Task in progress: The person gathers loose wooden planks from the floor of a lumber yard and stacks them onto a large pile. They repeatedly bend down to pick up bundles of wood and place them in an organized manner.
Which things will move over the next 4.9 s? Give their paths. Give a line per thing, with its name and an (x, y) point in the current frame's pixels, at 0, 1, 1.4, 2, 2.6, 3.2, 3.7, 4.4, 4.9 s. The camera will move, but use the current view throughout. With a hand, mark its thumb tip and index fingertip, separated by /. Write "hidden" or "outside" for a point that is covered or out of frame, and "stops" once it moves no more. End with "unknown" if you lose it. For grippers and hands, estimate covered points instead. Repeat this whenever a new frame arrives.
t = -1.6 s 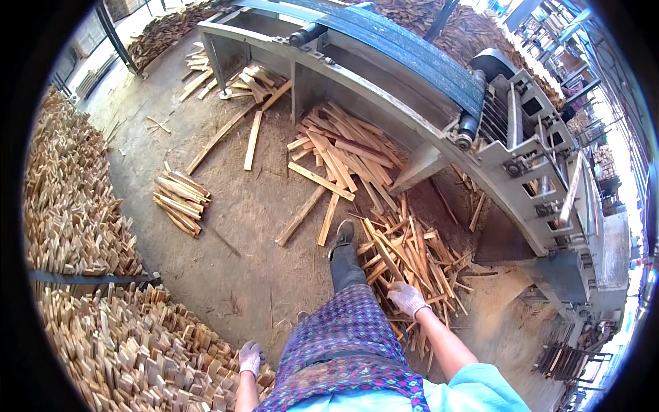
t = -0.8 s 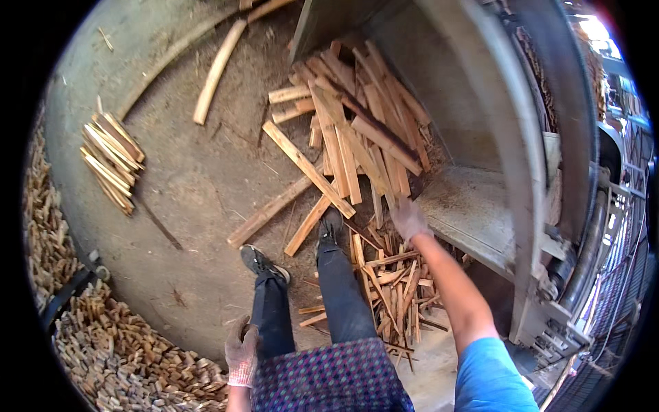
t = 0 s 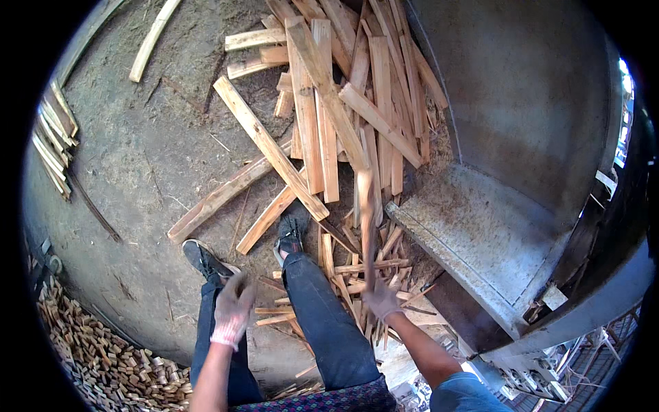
bundle of wooden planks: (355, 103) (355, 103) (355, 103) (373, 115) (348, 126) (331, 161) (276, 205) (188, 238) (152, 313)
pale flat wooden plank: (326, 118) (324, 233) (282, 263) (295, 137) hidden hidden hidden hidden hidden
left hand: (250, 289)/(243, 275) (349, 296)/(328, 298) (295, 346)/(290, 344) (330, 169)/(309, 161) (342, 156)/(334, 152) (324, 180)/(325, 175) (271, 276)/(274, 261) (187, 262)/(202, 251) (201, 343)/(210, 318)
right hand: (363, 289)/(380, 278) (385, 137)/(404, 128) (410, 141)/(424, 139) (417, 111)/(420, 111) (397, 111)/(392, 119) (377, 177)/(368, 166) (362, 223)/(335, 233) (163, 233)/(191, 232) (175, 334)/(207, 295)

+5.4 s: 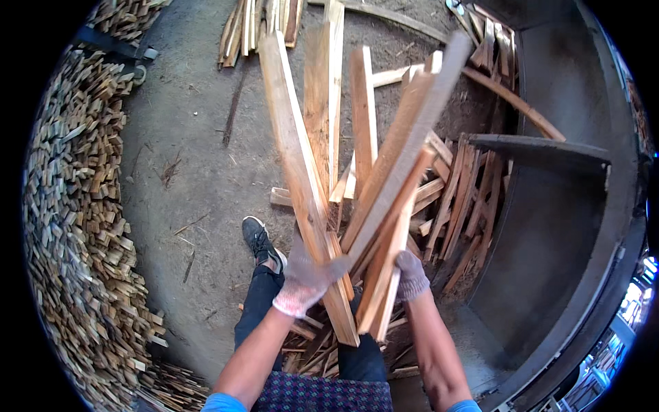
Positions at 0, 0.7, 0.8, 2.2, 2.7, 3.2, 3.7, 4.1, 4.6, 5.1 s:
bundle of wooden planks: (355, 201) (348, 243) (347, 243) (272, 227) hidden hidden hidden hidden hidden hidden
left hand: (348, 259)/(321, 226) (326, 234)/(336, 243) (332, 232)/(338, 242) (315, 394)/(298, 312) unknown
right hand: (391, 255)/(378, 240) (373, 248)/(362, 252) (372, 245)/(360, 250) (352, 334)/(331, 306) unknown

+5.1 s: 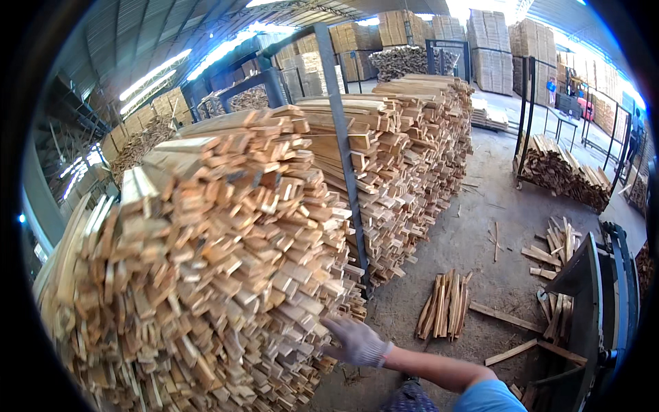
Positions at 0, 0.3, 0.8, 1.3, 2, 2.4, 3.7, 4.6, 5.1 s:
brown wooden plank: hidden hidden outside outside outside outside outside outside (516, 411)
right hand: (326, 352)/(326, 323) (445, 386)/(451, 384) outside outside outside outside unknown

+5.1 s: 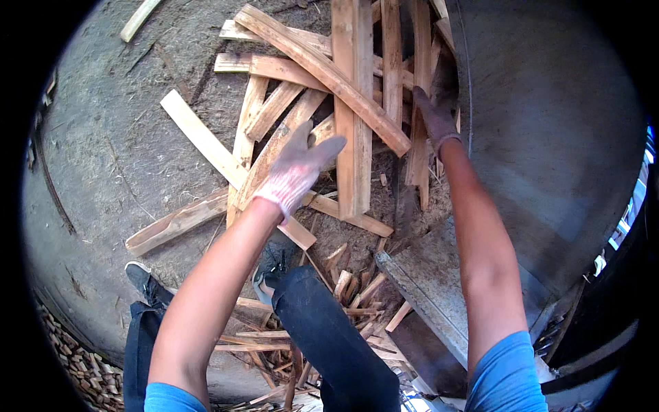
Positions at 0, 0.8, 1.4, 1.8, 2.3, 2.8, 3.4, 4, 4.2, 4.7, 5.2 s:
pair of long wooden planks: (353, 108) (224, 164) (195, 124) (195, 124) (195, 124) (195, 124) (195, 124) hidden hidden hidden hidden
speckled wooden plank: hidden hidden (267, 74) (186, 179) (186, 179) (186, 179) hidden hidden hidden hidden hidden
pair of pale and reddish planks: hidden (331, 64) (331, 64) (331, 64) (314, 58) (296, 121) (139, 139) (200, 178) stops
tan wooden plank: hidden (249, 149) (249, 149) (249, 149) (249, 149) (302, 76) (155, 149) (144, 160) (148, 153) stops
orange-brown wooden plank: hidden hidden hidden hidden hidden (288, 76) (288, 76) (291, 114) (298, 167) (282, 270) hidden
left hand: (336, 136)/(305, 126) (198, 224)/(203, 221) (192, 205)/(175, 192) (184, 203)/(162, 189) (269, 156)/(245, 108) (278, 172)/(256, 157) (211, 270)/(188, 254) (193, 251)/(169, 230) (194, 252)/(171, 232) (182, 331)/(157, 301) (92, 330)/(72, 279)
right hand: (403, 96)/(428, 95) (206, 233)/(235, 211) (326, 137)/(358, 114) (227, 203)/(260, 182) (348, 70)/(380, 30) (354, 126)/(362, 93) (189, 230)/(211, 206) (348, 176)/(361, 158) (333, 238)/(330, 204) (302, 396)/(297, 354) unknown

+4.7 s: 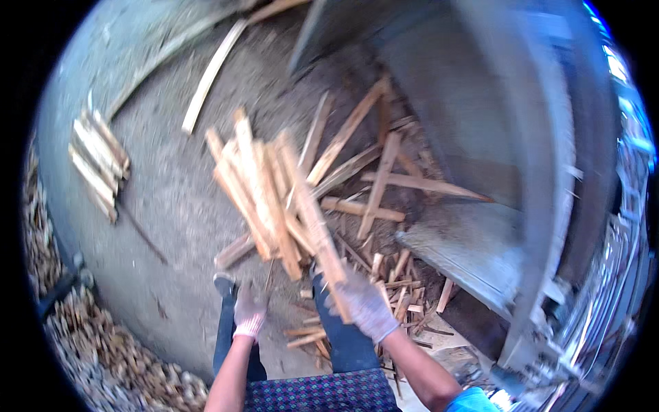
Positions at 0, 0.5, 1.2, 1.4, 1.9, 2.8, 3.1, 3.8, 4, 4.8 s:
orange-brown wooden plank: (314, 221) (506, 347) hidden hidden hidden hidden hidden hidden hidden hidden
pair of light wooden planks: (332, 134) (332, 134) (332, 134) (332, 134) (341, 140) (247, 176) (222, 213) stops
pointed wooden plank: (427, 185) (427, 185) (427, 185) (427, 185) (427, 185) (427, 185) (427, 185) (393, 224) (363, 215) (295, 210)
left hand: (263, 293)/(245, 279) (200, 291)/(186, 266) (259, 330)/(247, 309) (257, 326)/(244, 310) (269, 237)/(243, 233) (236, 219)/(245, 220) (234, 225)/(231, 228) (345, 266)/(343, 254) (376, 283)/(380, 275) (330, 270)/(328, 265)
right hand: (331, 288)/(330, 272) outside (395, 387)/(405, 366) (344, 280)/(360, 267) (321, 145)/(337, 147) (261, 190)/(268, 172) (358, 200)/(365, 179) (403, 205)/(385, 223) (377, 198)/(354, 215) (306, 221)/(297, 224)

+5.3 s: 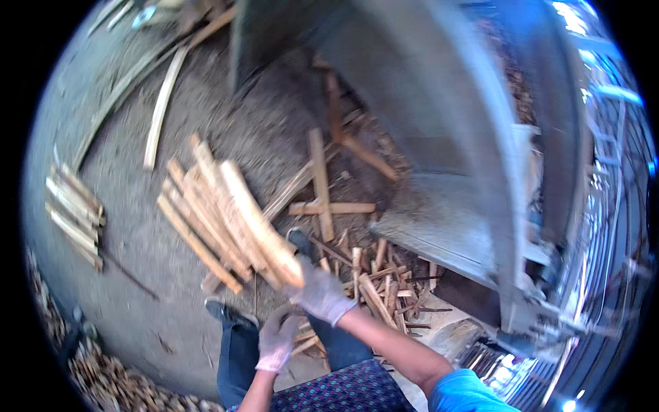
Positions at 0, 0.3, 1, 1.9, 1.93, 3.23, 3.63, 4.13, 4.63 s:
pointed wooden plank: (263, 227) (268, 323) hidden hidden hidden hidden hidden hidden hidden
pair of short wooden planks: (324, 198) (324, 198) (324, 198) (324, 198) (324, 198) (223, 233) (236, 225) stops
short reddish wooden plank: (369, 158) (369, 158) (369, 158) (369, 158) (369, 158) (369, 158) (363, 141) (337, 139) (319, 185)
narrow brown wooden plank: (334, 105) (334, 105) (334, 105) (334, 105) (334, 105) (334, 105) (334, 105) (332, 98) (303, 183)
left hand: (293, 320)/(290, 312) (209, 341)/(203, 330) (189, 291)/(186, 289) (233, 363)/(229, 356) (237, 360)/(233, 353) (188, 221)/(192, 225) (217, 249)/(202, 253) (214, 268)/(205, 267) (226, 266)/(217, 267)
right hand: (286, 289)/(300, 262) (288, 368)/(299, 333) outside/(557, 388) (326, 279)/(338, 258) (324, 266)/(338, 245) (274, 249)/(277, 225) (361, 152)/(372, 140) (327, 118)/(342, 102) (324, 218)/(330, 200)

